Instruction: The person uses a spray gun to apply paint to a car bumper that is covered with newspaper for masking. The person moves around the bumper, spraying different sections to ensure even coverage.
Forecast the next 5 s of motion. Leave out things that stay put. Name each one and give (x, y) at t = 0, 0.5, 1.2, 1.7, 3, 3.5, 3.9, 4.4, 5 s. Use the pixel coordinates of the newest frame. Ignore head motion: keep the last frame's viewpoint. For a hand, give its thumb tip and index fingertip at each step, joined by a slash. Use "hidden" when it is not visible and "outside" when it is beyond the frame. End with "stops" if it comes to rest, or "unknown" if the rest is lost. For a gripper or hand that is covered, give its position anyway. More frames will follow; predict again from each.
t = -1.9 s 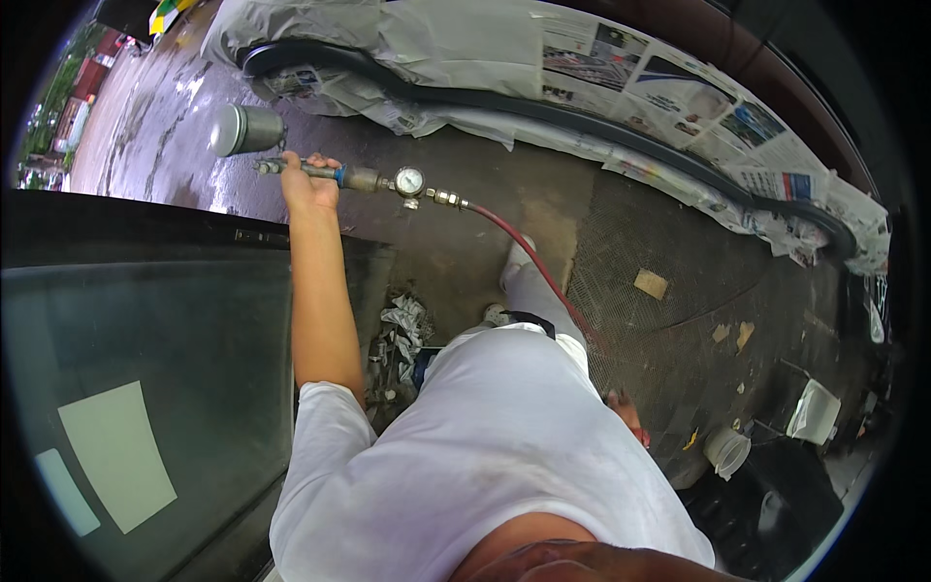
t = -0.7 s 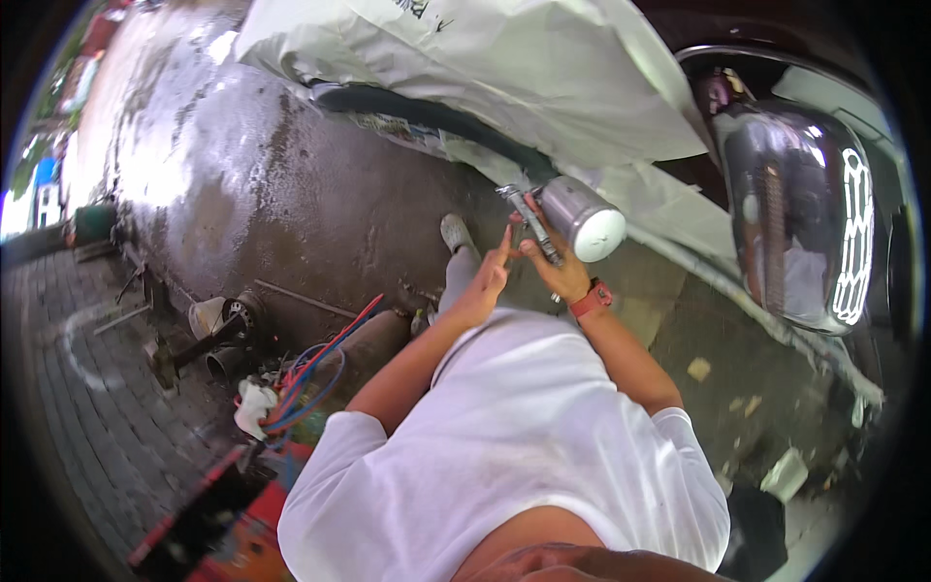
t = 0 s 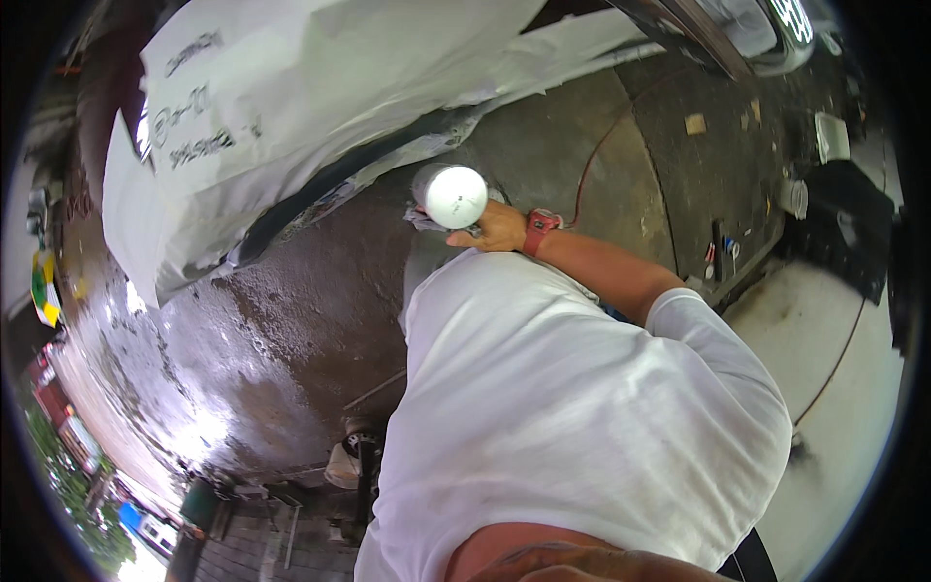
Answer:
metal spray gun with paint cup: (445, 201) (503, 203) (485, 166) (488, 162) (338, 230) (476, 176) (449, 188) (316, 273) (275, 297)
red air hose: (588, 167) (596, 241) (513, 236) (528, 226) (497, 253) (509, 201) (472, 217) (423, 217) (403, 299)
left hand: (420, 321)/(424, 327) (350, 334)/(353, 338) (356, 355)/(337, 321) (377, 356)/(365, 313) (380, 361)/(369, 335) (387, 369)/(376, 338) (388, 368)/(378, 339) (390, 369)/(378, 342) (382, 362)/(372, 345)
right hand: (450, 240)/(436, 215) (480, 215)/(470, 224) (472, 170)/(463, 168) (484, 168)/(468, 169) (341, 266)/(333, 248) (470, 175)/(457, 170) (436, 192)/(432, 180) (325, 289)/(321, 275) (272, 321)/(276, 309)

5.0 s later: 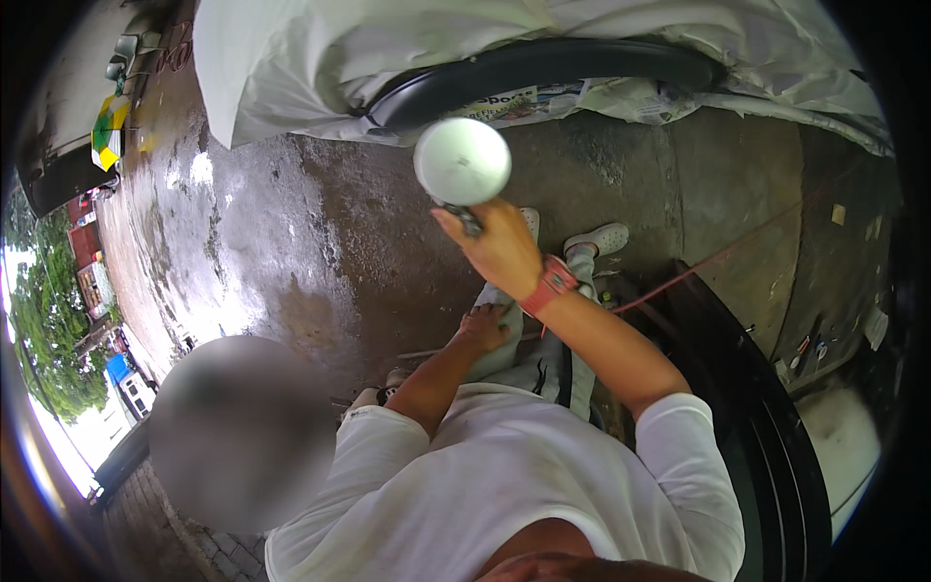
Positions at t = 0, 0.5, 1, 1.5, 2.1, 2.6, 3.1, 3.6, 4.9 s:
metal spray gun with paint cup: (460, 180) (449, 91) (787, 158) (622, 91) (707, 175) (781, 153) (766, 144) (742, 148) hidden
red air hose: (691, 269) (740, 289) (696, 387) (806, 297) (767, 263) (817, 275) (782, 250) (745, 243) (867, 295)
left hand: (509, 331)/(500, 305) (476, 315)/(464, 300) (484, 303)/(472, 285) (496, 301)/(486, 277) (491, 303)/(482, 280) (491, 299)/(478, 277) (525, 316)/(512, 295) (524, 333)/(508, 310) (705, 113)/(680, 107)
right hand: (441, 216)/(449, 202) (413, 141)/(434, 127) (777, 154)/(737, 167) (579, 134)/(565, 124) (681, 182)/(658, 182) (786, 156)/(745, 151) (766, 135)/(738, 136) (736, 137)/(717, 133) unknown

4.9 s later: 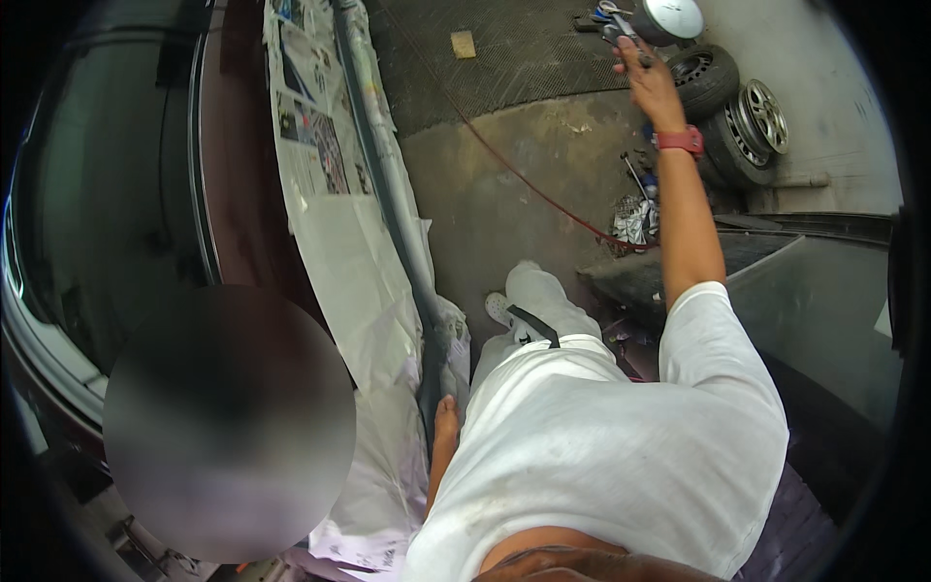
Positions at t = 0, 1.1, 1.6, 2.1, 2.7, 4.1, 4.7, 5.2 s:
metal spray gun with paint cup: (647, 26) outside outside outside outside outside stops
red air hose: (538, 192) outside outside outside outside outside outside outside
right hand: (623, 41)/(622, 36) outside outside outside outside outside outside outside

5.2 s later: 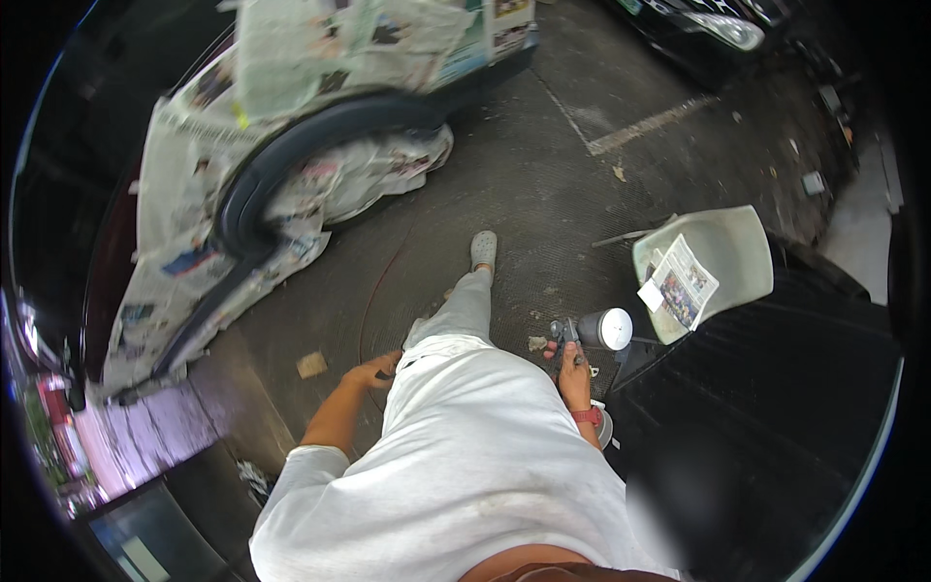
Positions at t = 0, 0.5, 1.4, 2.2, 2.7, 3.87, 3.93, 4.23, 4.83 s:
metal spray gun with paint cup: (586, 332) (670, 240) (668, 49) (584, 26) (595, 14) (574, 12) (573, 12) (587, 18) outside
red air hose: (374, 298) hidden hidden (527, 20) (530, 15) (527, 15) (527, 14) (523, 17) (670, 37)
left hand: (397, 384)/(404, 353) (405, 276)/(413, 261) (537, 99)/(525, 94) (616, 81)/(615, 83) (614, 64)/(616, 68) (590, 67)/(589, 72) (583, 73)/(580, 80) (527, 112)/(516, 132) (528, 85)/(531, 111)
right hand: (571, 341)/(559, 339) (660, 235)/(642, 238) (665, 47)/(651, 61) (582, 20)/(579, 40) (587, 12)/(584, 29) (571, 6)/(567, 26) (570, 7)/(566, 26) (581, 13)/(578, 32) outside/(651, 6)

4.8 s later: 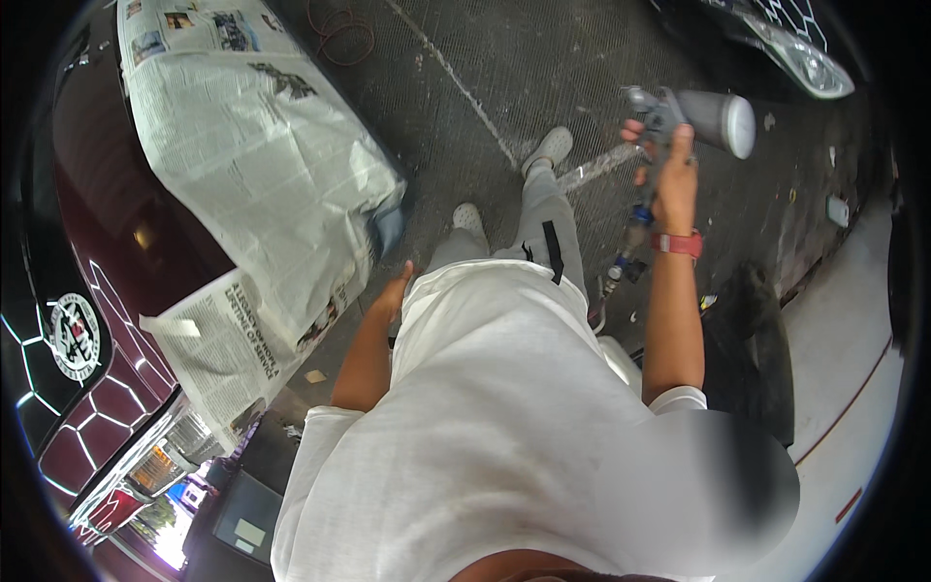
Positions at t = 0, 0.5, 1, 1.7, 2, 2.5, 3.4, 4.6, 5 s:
metal spray gun with paint cup: (687, 122) hidden (389, 21) outside (359, 22) (373, 76) (437, 115) outside outside
red air hose: (601, 317) (678, 91) (496, 25) (528, 49) (557, 52) (632, 57) (657, 87) (510, 15) outside
left hand: (406, 261)/(420, 273) (468, 184)/(472, 200) (511, 171)/(523, 182) (569, 31)/(559, 50) (550, 5)/(544, 44) (638, 47)/(638, 61) (661, 83)/(668, 98) (529, 32)/(546, 43) outside

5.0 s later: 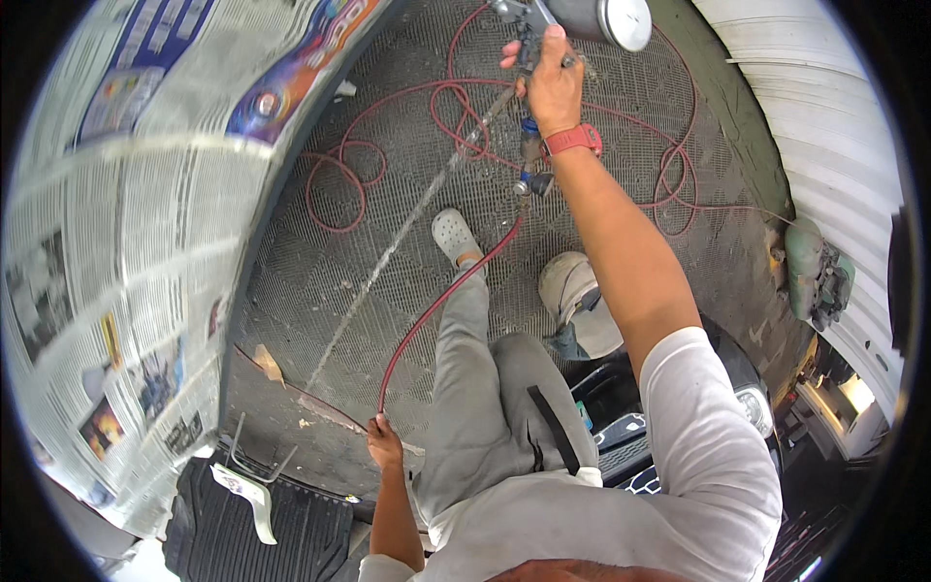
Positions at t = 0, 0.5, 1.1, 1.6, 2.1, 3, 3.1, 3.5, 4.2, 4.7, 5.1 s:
metal spray gun with paint cup: (560, 26) (531, 25) hidden hidden hidden hidden hidden outside outside outside outside
red air hose: (396, 356) (405, 326) (518, 231) (557, 167) (611, 121) (700, 89) (699, 89) (701, 91) (647, 113) (593, 106) (636, 117)
left hand: (379, 415)/(382, 425) (369, 377)/(374, 389) (507, 290)/(508, 313) (551, 209)/(548, 241) (612, 154)/(609, 189) (744, 126)/(754, 148) (747, 125)/(756, 148) (745, 117)/(754, 140) (697, 125)/(714, 145) (665, 112)/(677, 124) (679, 124)/(692, 142)
right hand: (549, 28)/(510, 41) (531, 36)/(505, 57) unknown

